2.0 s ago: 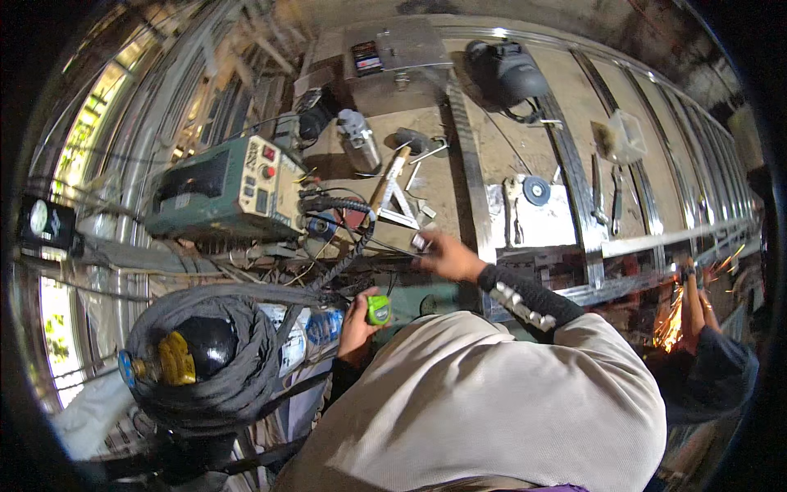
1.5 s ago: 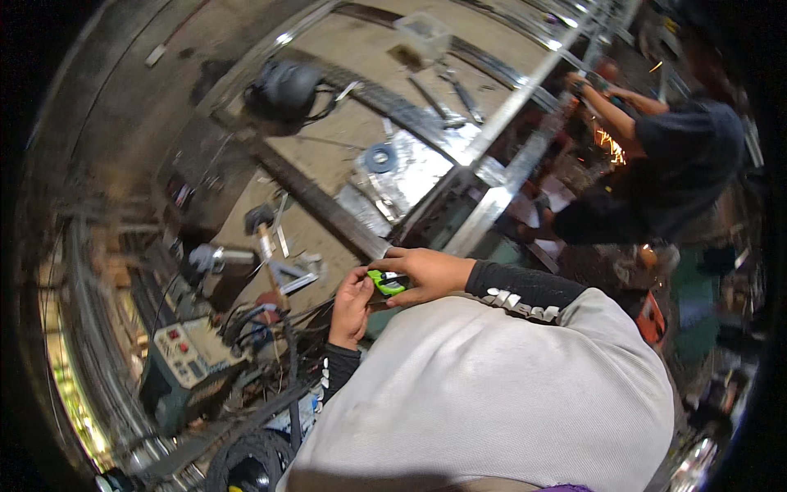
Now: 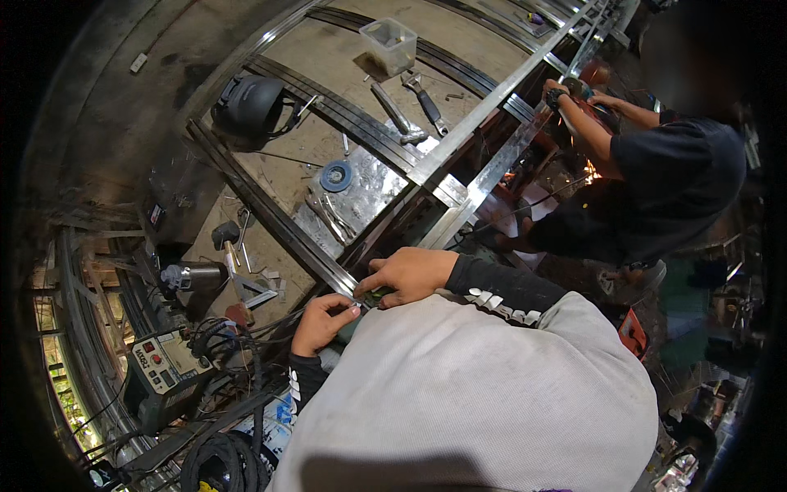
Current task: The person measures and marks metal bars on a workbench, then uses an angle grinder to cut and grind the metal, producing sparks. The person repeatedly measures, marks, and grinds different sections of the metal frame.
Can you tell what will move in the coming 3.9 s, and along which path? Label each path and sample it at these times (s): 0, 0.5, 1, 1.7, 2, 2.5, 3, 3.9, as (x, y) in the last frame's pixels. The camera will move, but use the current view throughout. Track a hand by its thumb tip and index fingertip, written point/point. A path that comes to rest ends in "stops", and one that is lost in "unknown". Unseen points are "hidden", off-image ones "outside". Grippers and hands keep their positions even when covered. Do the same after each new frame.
green tape measure: (373, 298) (390, 286) (440, 150) (454, 145) (452, 138) (420, 163) (417, 172) (418, 178)
long shiny metal bar: (494, 101) (494, 101) (494, 101) (507, 88) (520, 77) (490, 99) (481, 108) (480, 112)
left hand: (357, 311)/(353, 311) (382, 296)/(373, 299) (393, 210)/(393, 213) (419, 154)/(412, 150) (428, 157)/(420, 156) (393, 191)/(386, 189) (384, 201)/(377, 199) (393, 206)/(388, 199)
right hand: (386, 306)/(360, 292) (403, 294)/(381, 284) (453, 166)/(428, 156) (460, 156)/(441, 145) (459, 156)/(440, 146) (422, 189)/(403, 179) (423, 197)/(403, 188) (424, 205)/(400, 189)

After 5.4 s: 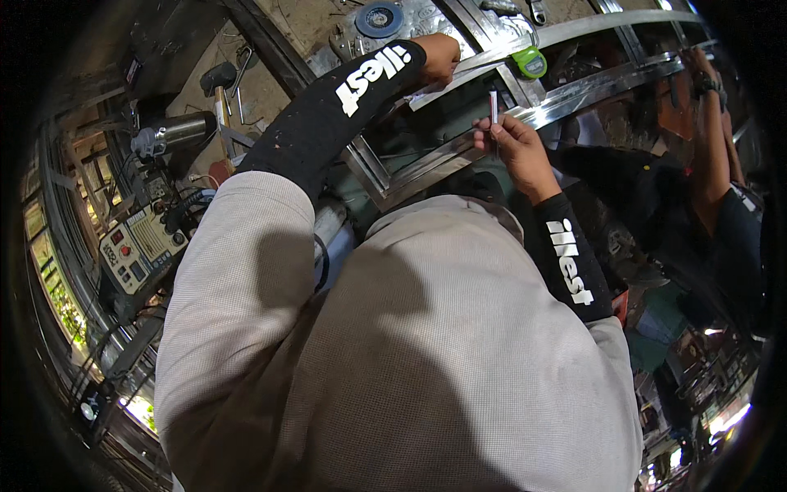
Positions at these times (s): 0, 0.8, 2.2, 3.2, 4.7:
green tape measure: (530, 63) (542, 64) (547, 63) (536, 63) (271, 95)
white marker pen: (494, 117) (493, 81) (461, 100) (554, 100) hidden
left hand: (444, 80)/(439, 73) (451, 80)/(449, 70) (452, 69)/(449, 66) (448, 71)/(444, 66) (343, 225)/(332, 212)
right hand: (494, 120)/(480, 122) (498, 84)/(481, 81) (436, 101)/(442, 96) (533, 76)/(549, 66) (297, 134)/(288, 113)

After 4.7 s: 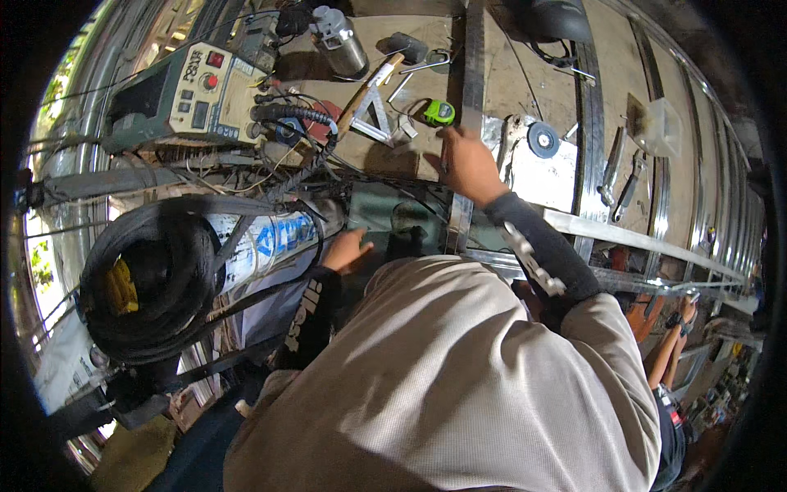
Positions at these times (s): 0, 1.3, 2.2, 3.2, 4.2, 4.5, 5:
white marker pen: hidden (589, 302) (569, 312) (601, 267) (559, 266) (546, 265) (539, 268)
metal triangle square: (370, 118) (370, 118) (366, 115) (583, 210) (568, 233) (570, 240) (568, 242)
left hand: (368, 249)/(365, 231) (439, 202)/(423, 209) (361, 119)/(347, 135) (554, 166)/(571, 174) (557, 210)/(547, 207) (558, 215)/(550, 214) (554, 214)/(545, 215)
right hand: (436, 163)/(445, 142) (581, 272)/(579, 266) (556, 282)/(559, 285) (603, 246)/(594, 237) (541, 245)/(536, 247) (541, 251)/(539, 244) (538, 253)/(536, 245)

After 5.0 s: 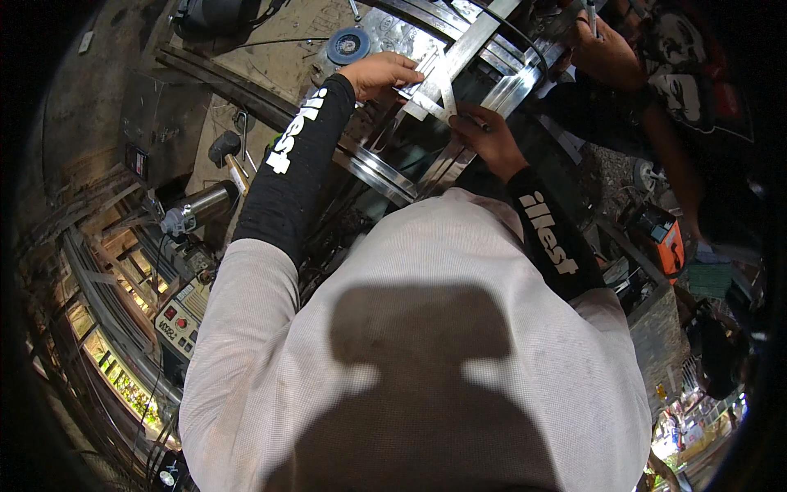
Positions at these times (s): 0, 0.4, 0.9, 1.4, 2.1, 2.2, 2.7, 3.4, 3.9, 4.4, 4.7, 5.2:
white marker pen: (477, 123) (520, 123) (454, 127) (442, 121) (483, 153) (494, 151) (543, 103) (495, 61) (425, 114) (402, 110) (386, 137) (362, 205)
metal triangle square: (434, 93) (435, 98) (431, 92) (426, 93) (432, 102) (433, 102) (299, 93) (273, 181) stops
left hand: (424, 77)/(424, 83) (422, 79)/(425, 81) (421, 79)/(422, 83) (425, 79)/(424, 85) (420, 80)/(423, 82) (421, 79)/(423, 82) (302, 93)/(306, 87) (308, 168)/(309, 164) (414, 129)/(402, 116) (365, 163)/(360, 155) (359, 181)/(350, 172) (346, 233)/(340, 228)
right hand: (455, 119)/(453, 111) (503, 102)/(498, 98) (440, 125)/(438, 115) (431, 122)/(434, 112) (468, 148)/(470, 139) (477, 143)/(475, 135) (519, 86)/(508, 76) (473, 59)/(459, 61) (402, 124)/(371, 119) (374, 118)/(362, 127) (359, 153)/(360, 161) (337, 225)/(351, 213)

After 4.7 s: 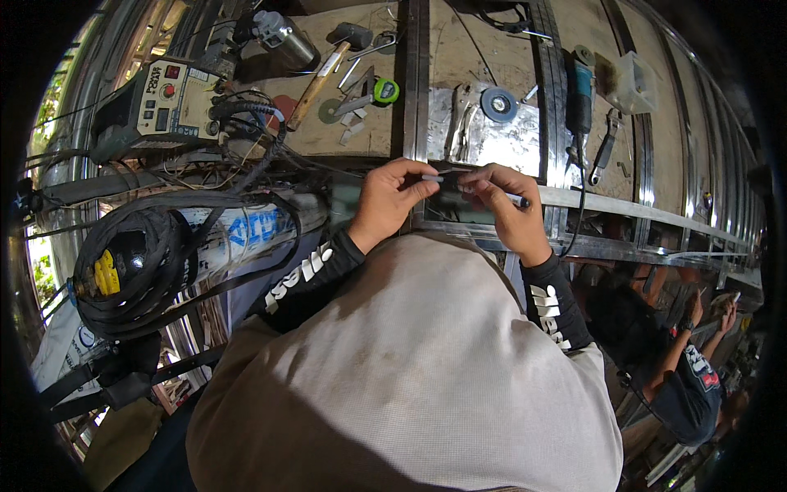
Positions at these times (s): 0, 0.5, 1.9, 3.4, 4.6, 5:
white marker pen: (502, 194) (430, 204) hidden hidden hidden hidden
locking pliers: (464, 121) (464, 121) (439, 131) (460, 171) (456, 176) (455, 175)
left hand: (436, 186)/(435, 174) (387, 203)/(384, 195) (456, 117)/(449, 119) (443, 184)/(442, 179) (437, 187)/(430, 182) (436, 188)/(431, 181)
right hand: (479, 181)/(466, 182) (401, 194)/(414, 198) (496, 254)/(498, 239) (377, 178)/(419, 170) (378, 178)/(407, 164) (379, 178)/(410, 168)

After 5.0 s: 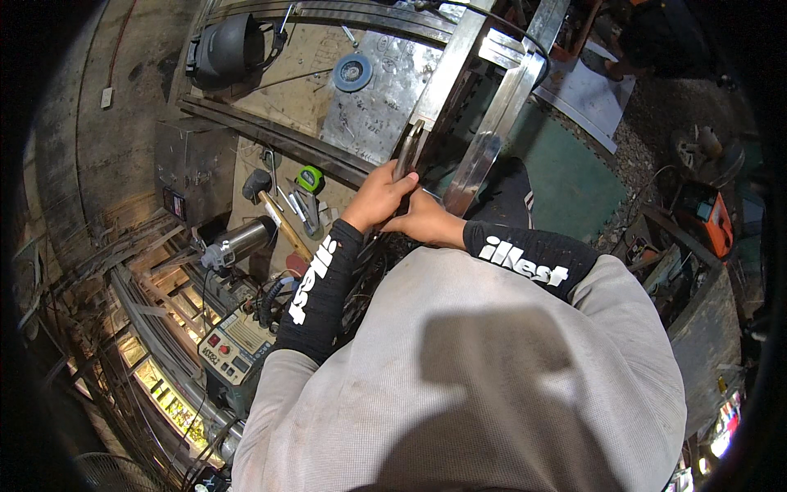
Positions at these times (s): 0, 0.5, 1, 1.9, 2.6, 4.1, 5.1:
locking pliers: (408, 153) (411, 152) (415, 154) (434, 162) (437, 117) (454, 104) (454, 103)
teal angle grinder: outside outside outside outside outside (537, 83) (534, 84)
long shiny metal bar: (453, 61) (458, 53) outside outside outside outside outside
left hand: (415, 177)/(411, 175) (418, 173)/(406, 171) (420, 174)/(410, 171) (437, 175)/(426, 174) (443, 130)/(432, 132) (456, 117)/(449, 120) (455, 116)/(449, 120)
right hand: (381, 228)/(393, 187) (380, 224)/(391, 185) (420, 236)/(422, 219) outside outside (525, 59)/(540, 70) (516, 59)/(536, 72)

